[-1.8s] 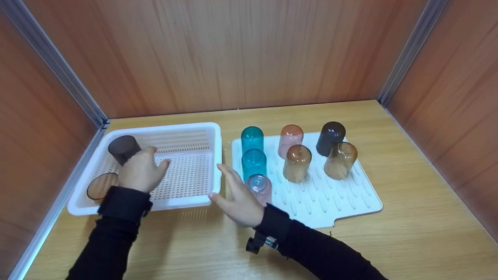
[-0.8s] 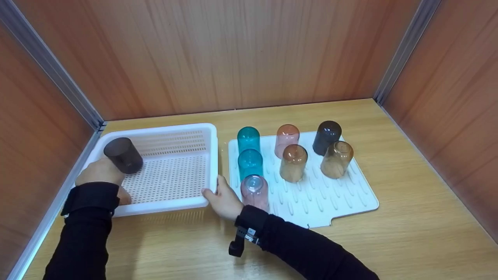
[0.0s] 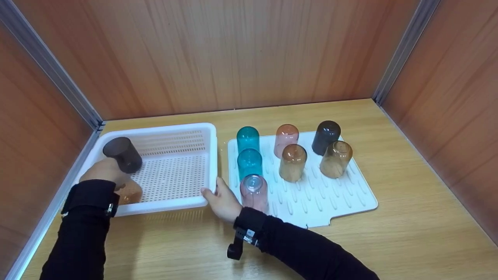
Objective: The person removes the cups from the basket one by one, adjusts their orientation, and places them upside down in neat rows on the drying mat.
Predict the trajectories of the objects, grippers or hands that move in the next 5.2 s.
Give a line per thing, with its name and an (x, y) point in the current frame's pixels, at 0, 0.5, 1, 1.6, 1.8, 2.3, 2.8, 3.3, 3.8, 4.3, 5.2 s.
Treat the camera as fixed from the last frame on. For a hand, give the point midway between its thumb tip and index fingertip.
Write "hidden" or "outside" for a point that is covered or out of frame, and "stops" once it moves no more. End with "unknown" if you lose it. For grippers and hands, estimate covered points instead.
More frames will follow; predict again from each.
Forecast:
amber translucent cup: (121, 191) (162, 159) (202, 154) (223, 167) (223, 169) (218, 169) (217, 168) (243, 174) (253, 172) (296, 168) (304, 192)
left hand: (122, 184) (154, 156) (186, 157) (205, 172) (205, 174) (200, 174) (199, 175) (223, 181) (235, 182) (246, 186) (240, 211)
right hand: (199, 181) (199, 182) (199, 182) (200, 181) (200, 181) (207, 175) (246, 162) (253, 167) (265, 163) (302, 159) (295, 185)

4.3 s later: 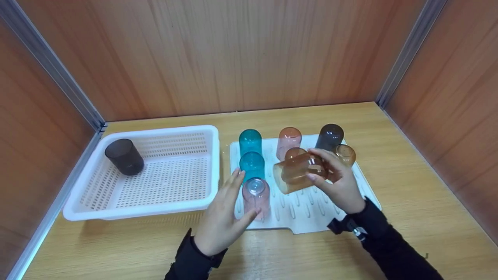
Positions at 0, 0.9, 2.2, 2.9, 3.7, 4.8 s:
amber translucent cup: (300, 173) (307, 197) (303, 195) stops
left hand: (249, 190) (242, 215) (241, 213) (220, 179) (169, 134) (132, 151)
right hand: (305, 163) (297, 189) (274, 185) (238, 182) (208, 177) (210, 177)

